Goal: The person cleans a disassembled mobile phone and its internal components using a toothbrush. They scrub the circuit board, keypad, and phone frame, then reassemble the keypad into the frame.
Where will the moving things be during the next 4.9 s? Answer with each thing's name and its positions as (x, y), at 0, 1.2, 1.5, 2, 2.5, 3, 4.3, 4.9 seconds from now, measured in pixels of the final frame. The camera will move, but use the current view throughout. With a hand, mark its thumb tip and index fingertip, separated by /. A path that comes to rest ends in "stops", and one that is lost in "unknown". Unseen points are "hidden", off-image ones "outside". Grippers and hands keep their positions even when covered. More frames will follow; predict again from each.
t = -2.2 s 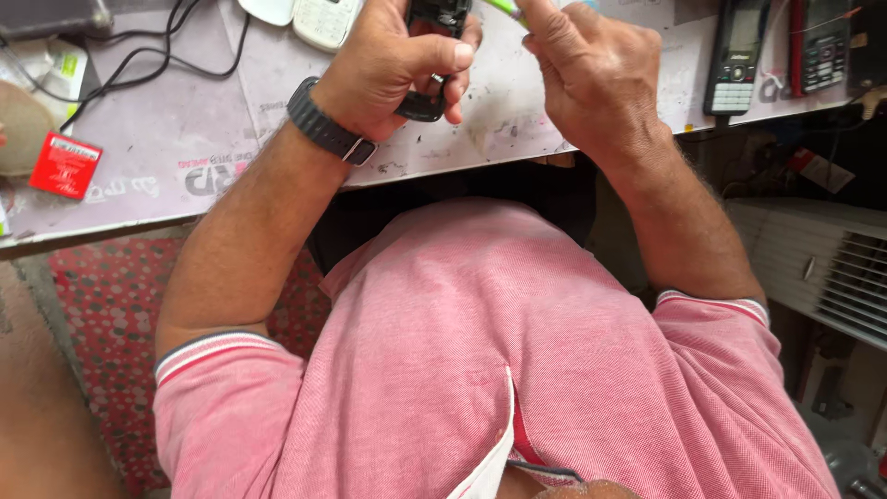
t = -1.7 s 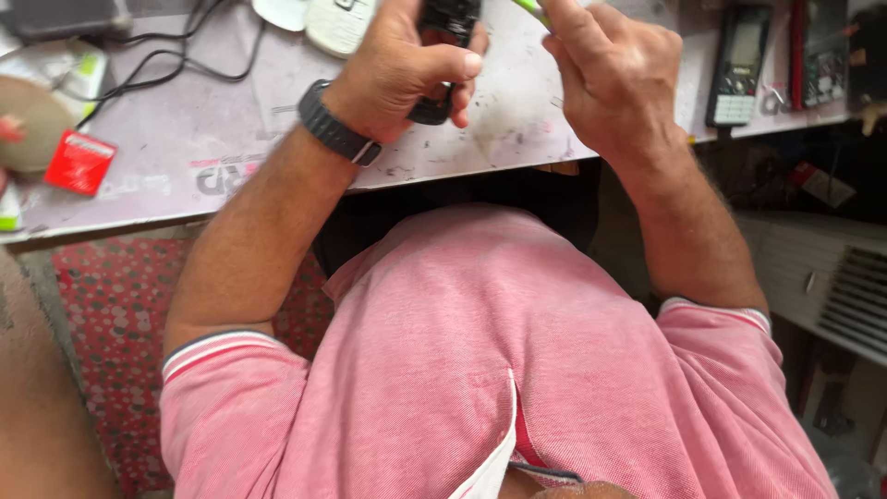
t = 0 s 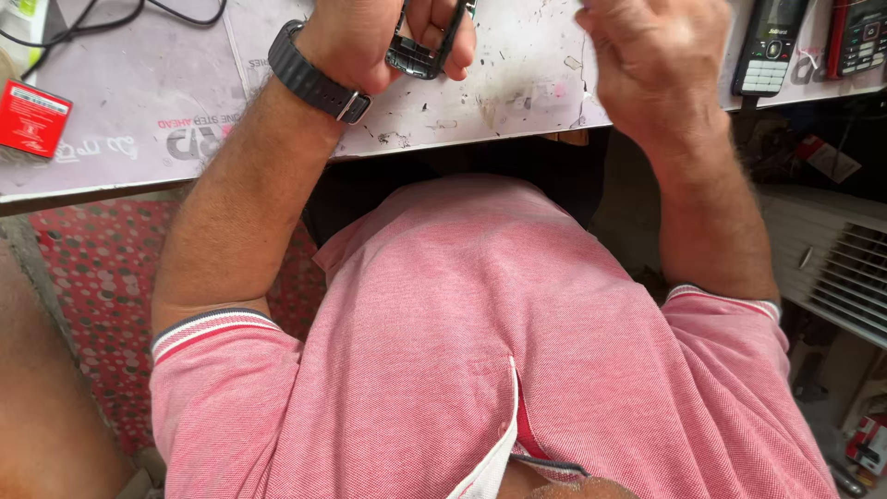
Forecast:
green and purple toothbrush: hidden (483, 44) (485, 15) outside outside outside outside outside
black phone frame: (432, 19) hidden hidden outside outside outside outside outside
right hand: (588, 24)/(570, 1) (530, 63)/(506, 21) (518, 55)/(499, 4) outside outside outside (545, 10)/outside (553, 6)/outside

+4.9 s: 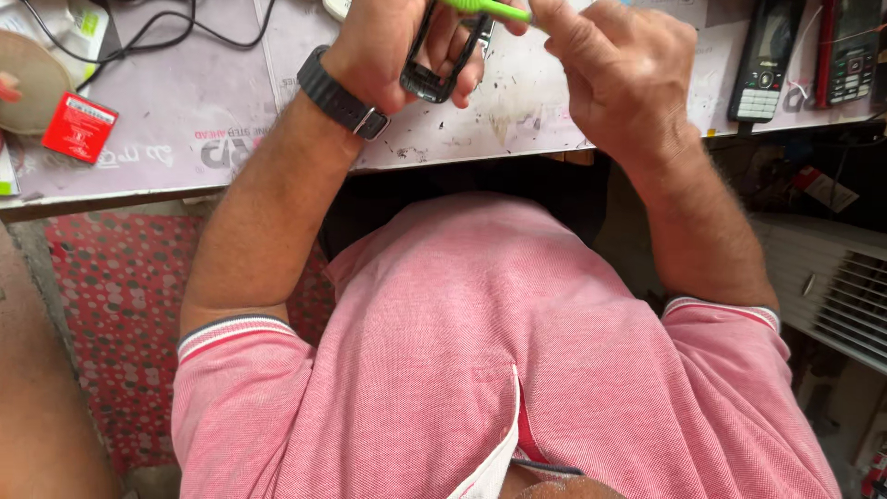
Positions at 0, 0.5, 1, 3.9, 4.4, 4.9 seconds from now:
green and purple toothbrush: (524, 17) (500, 46) hidden hidden hidden outside
black phone frame: (446, 42) (443, 55) (442, 58) (376, 81) (377, 80) (351, 66)
left hand: outside/(491, 19) outside/(491, 26) outside/(485, 34) (379, 42)/(389, 60) (373, 37)/(390, 50) (360, 37)/outside
right hand: (546, 49)/(516, 23) (523, 75)/(500, 62) (606, 47)/(583, 28) unknown

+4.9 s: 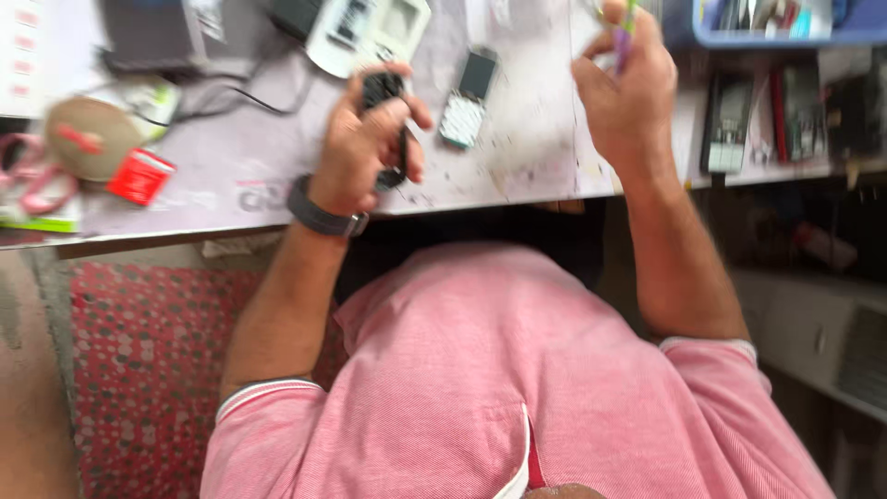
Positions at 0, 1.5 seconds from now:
green and purple toothbrush: (626, 30) (551, 99)
black phone frame: (387, 128) (434, 114)
left hand: (397, 105)/(402, 71) (401, 26)/(479, 82)
right hand: (574, 69)/(587, 45) (563, 123)/(562, 94)

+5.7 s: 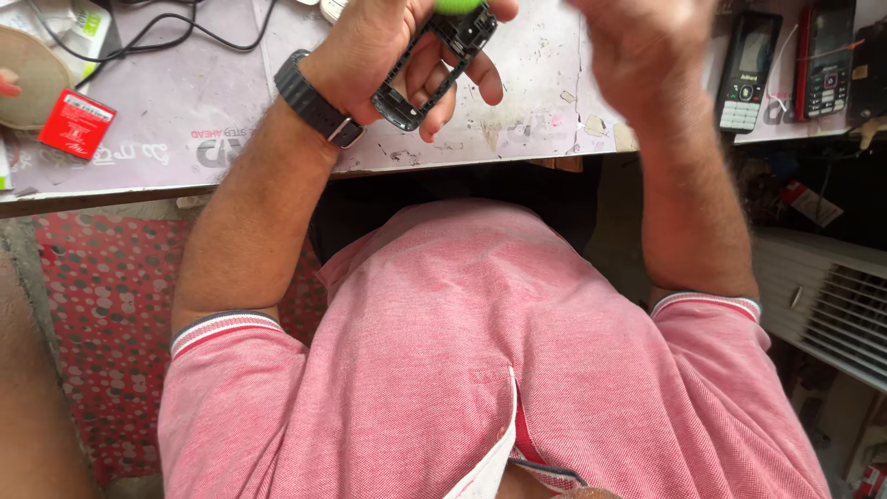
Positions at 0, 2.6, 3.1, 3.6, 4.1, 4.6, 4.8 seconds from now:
green and purple toothbrush: (464, 4) hidden hidden (646, 8) outside stops
black phone frame: (434, 67) (473, 83) (520, 80) stops
phone circuit board with screen: hidden hidden hidden hidden outside (444, 6) (436, 11)
left hand: outside/(507, 16) (469, 99)/(471, 105) unknown

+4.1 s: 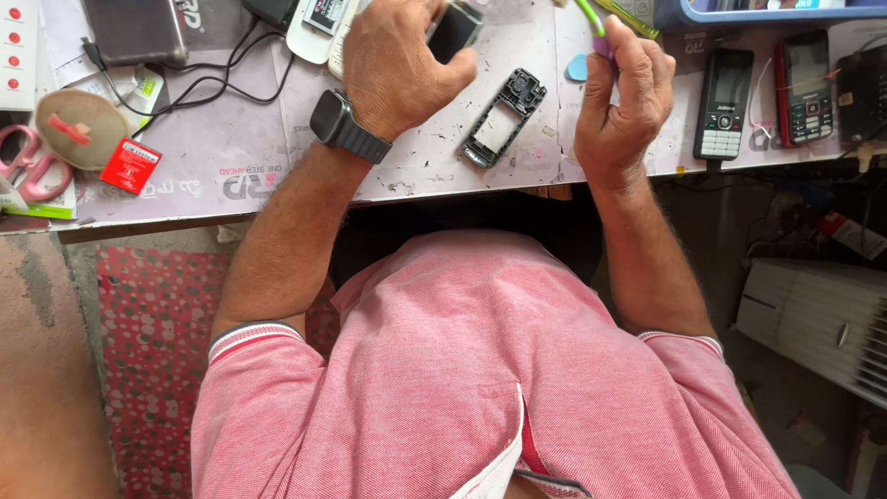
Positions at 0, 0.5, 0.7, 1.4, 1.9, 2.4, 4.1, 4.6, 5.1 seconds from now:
green and purple toothbrush: (599, 33) (598, 36) (596, 33) (566, 51) (520, 47) hidden hidden hidden (519, 67)
phone circuit board with screen: (450, 35) (433, 59) (427, 63) (436, 75) (444, 87) (444, 98) (419, 117) hidden hidden
left hand: (462, 52)/(445, 34) (445, 18)/(449, 27) (443, 22)/(446, 32) (458, 58)/(463, 47) (465, 76)/(470, 79) (463, 85)/(468, 90) (422, 81)/(445, 115) unknown
right hand: (594, 50)/(614, 23) (593, 52)/(604, 27) (589, 52)/(601, 27) (561, 63)/(574, 37) (540, 62)/(538, 49) (539, 59)/(548, 59) (548, 102)/(544, 103) (517, 117)/(502, 114) (534, 88)/(526, 70)

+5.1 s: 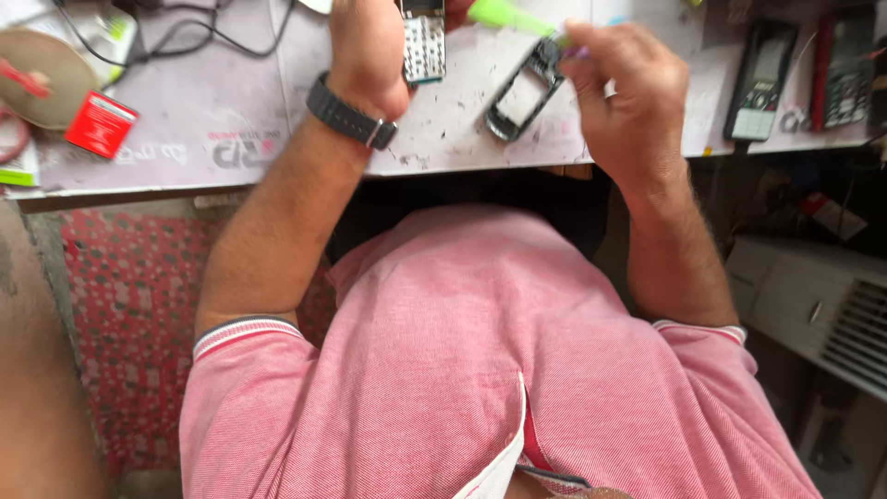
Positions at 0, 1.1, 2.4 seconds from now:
green and purple toothbrush: (554, 33) (577, 6) (569, 38)
phone circuit board with screen: hidden (436, 21) (462, 48)
right hand: (568, 59)/(563, 38) (544, 17)/(557, 7) (614, 52)/(596, 29)

